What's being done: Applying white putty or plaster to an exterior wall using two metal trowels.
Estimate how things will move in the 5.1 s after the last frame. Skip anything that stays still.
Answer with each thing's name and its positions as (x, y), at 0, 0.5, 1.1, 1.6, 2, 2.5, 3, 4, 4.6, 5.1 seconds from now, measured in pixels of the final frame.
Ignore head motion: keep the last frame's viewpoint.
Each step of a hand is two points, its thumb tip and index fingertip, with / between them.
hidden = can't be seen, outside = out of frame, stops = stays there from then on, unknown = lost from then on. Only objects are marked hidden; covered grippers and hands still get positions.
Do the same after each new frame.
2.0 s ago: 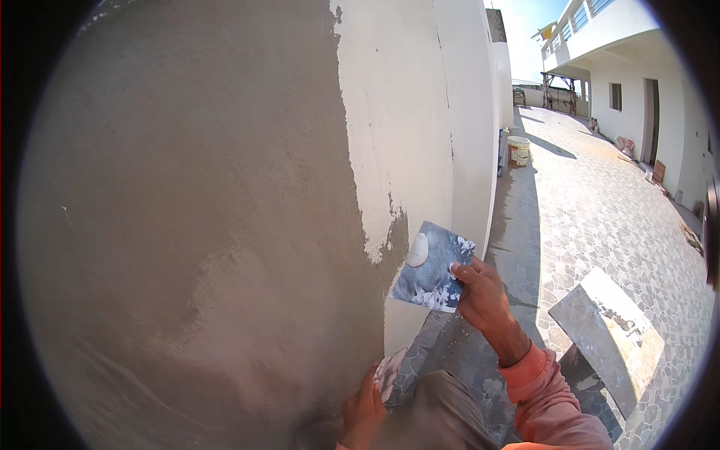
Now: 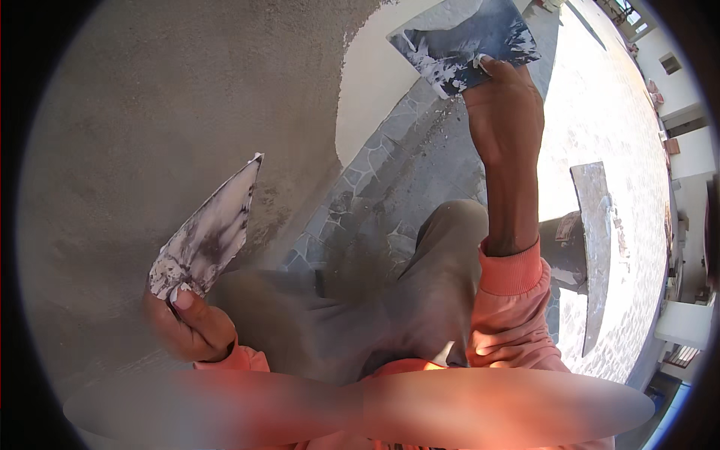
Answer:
dark steel putty blade: (464, 43) (458, 118) (400, 34) (241, 135) hidden hidden hidden hidden hidden hidden
light silver putty blade: (210, 233) (228, 141) (276, 218) (261, 362) outside outside hidden hidden hidden hidden
left hand: (183, 279)/(166, 247) (213, 195)/(201, 172) (265, 230)/(248, 215) (232, 374)/(226, 351) outside outside unknown
right hand: (494, 55)/(492, 32) (482, 137)/(471, 116) (435, 63)/(400, 33) (295, 91)/(245, 74) unknown

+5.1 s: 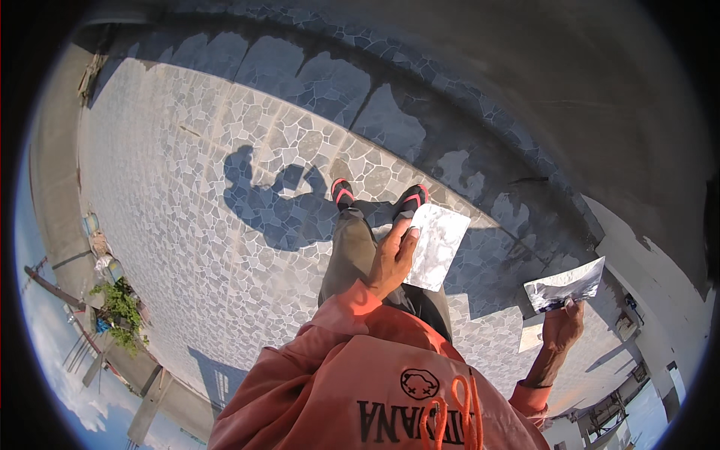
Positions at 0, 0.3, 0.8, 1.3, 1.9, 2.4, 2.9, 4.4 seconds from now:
dark steel putty blade: (565, 286) (555, 330) (540, 311) (540, 329) (596, 335) (546, 357) (534, 333) (609, 343)
light silver putty blade: (434, 246) (470, 256) (465, 232) (531, 256) (598, 306) (600, 333) (572, 309) (609, 325)
left hand: (417, 232)/(415, 226) (460, 240)/(459, 235) (458, 213)/(454, 206) (539, 240)/(535, 237) (600, 305)/(594, 305) (611, 325)/(605, 326) (581, 301)/(578, 300) (614, 321)/(612, 321)
right hand: (568, 306)/(577, 280) (551, 345)/(559, 325) (541, 328)/(545, 311) (537, 345)/(541, 333) (579, 345)/(599, 343) (544, 360)/(545, 356) (528, 341)/(534, 339) (599, 349)/(610, 349)

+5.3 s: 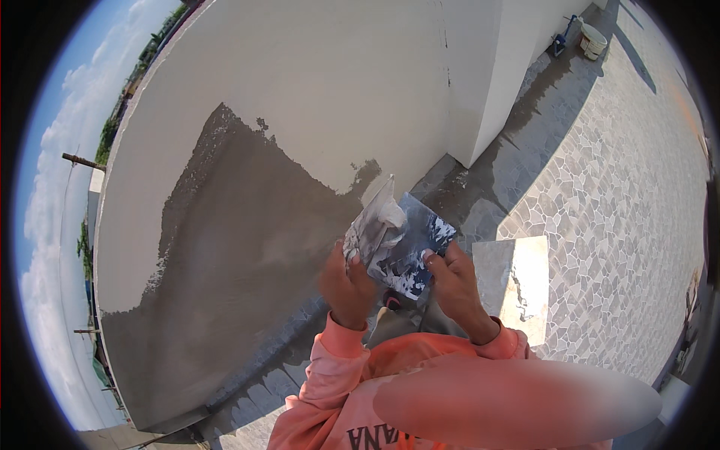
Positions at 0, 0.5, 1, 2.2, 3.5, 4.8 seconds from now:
dark steel putty blade: (414, 250) (391, 248) (389, 204) (371, 198) (396, 191) (488, 308)
light silver putty blade: (375, 225) (392, 293) (327, 290) (328, 266) (342, 251) (406, 286)
left hand: (352, 256)/(342, 232) (350, 286)/(352, 264) (312, 295)/(312, 290) (316, 262)/(317, 260) (331, 241)/(333, 242) (396, 274)/(396, 278)
right hand: (426, 253)/(419, 239) (408, 245)/(402, 231) (386, 203)/(385, 202) (374, 198)/(375, 198) (403, 199)/(400, 197) (490, 311)/(492, 305)

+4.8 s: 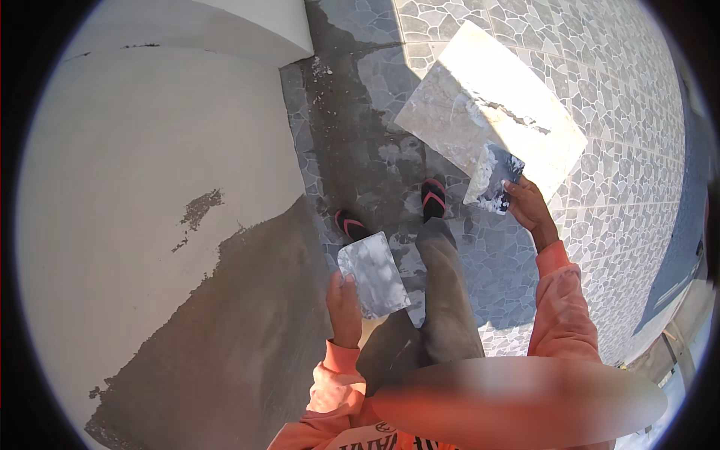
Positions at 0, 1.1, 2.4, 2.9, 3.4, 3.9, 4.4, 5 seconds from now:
dark steel putty blade: (494, 179) (170, 227) (201, 257) (200, 207) (266, 200) (228, 222) (133, 304) (179, 445)
light silver putty blade: (374, 276) (292, 329) (288, 328) (283, 331) (284, 327) (278, 335) (310, 351) (243, 399)
left hand: (347, 278)/(353, 279) (277, 336)/(283, 332) (272, 333)/(278, 328) (268, 335)/(275, 332) (268, 332)/(275, 328) (263, 340)/(270, 334) (295, 360)/(295, 352) (232, 406)/(228, 392)
right hand: (501, 180)/(494, 169) (171, 232)/(179, 222) (209, 266)/(213, 259) (198, 211)/(208, 205) (268, 199)/(273, 197) (226, 227)/(232, 217) (142, 331)/(137, 297) outside/(179, 444)

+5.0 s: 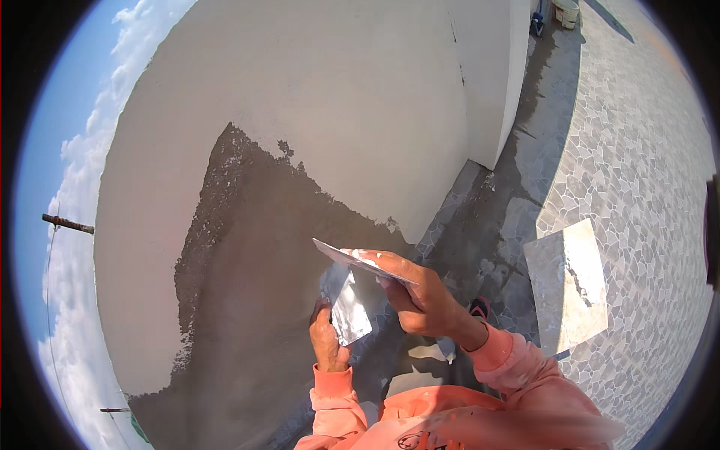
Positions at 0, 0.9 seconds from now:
dark steel putty blade: (360, 262) (470, 292)
light silver putty blade: (344, 304) (354, 282)
left hand: (328, 300)/(335, 290) (329, 280)/(340, 267)
right hand: (382, 281)/(367, 260) (475, 313)/(473, 304)

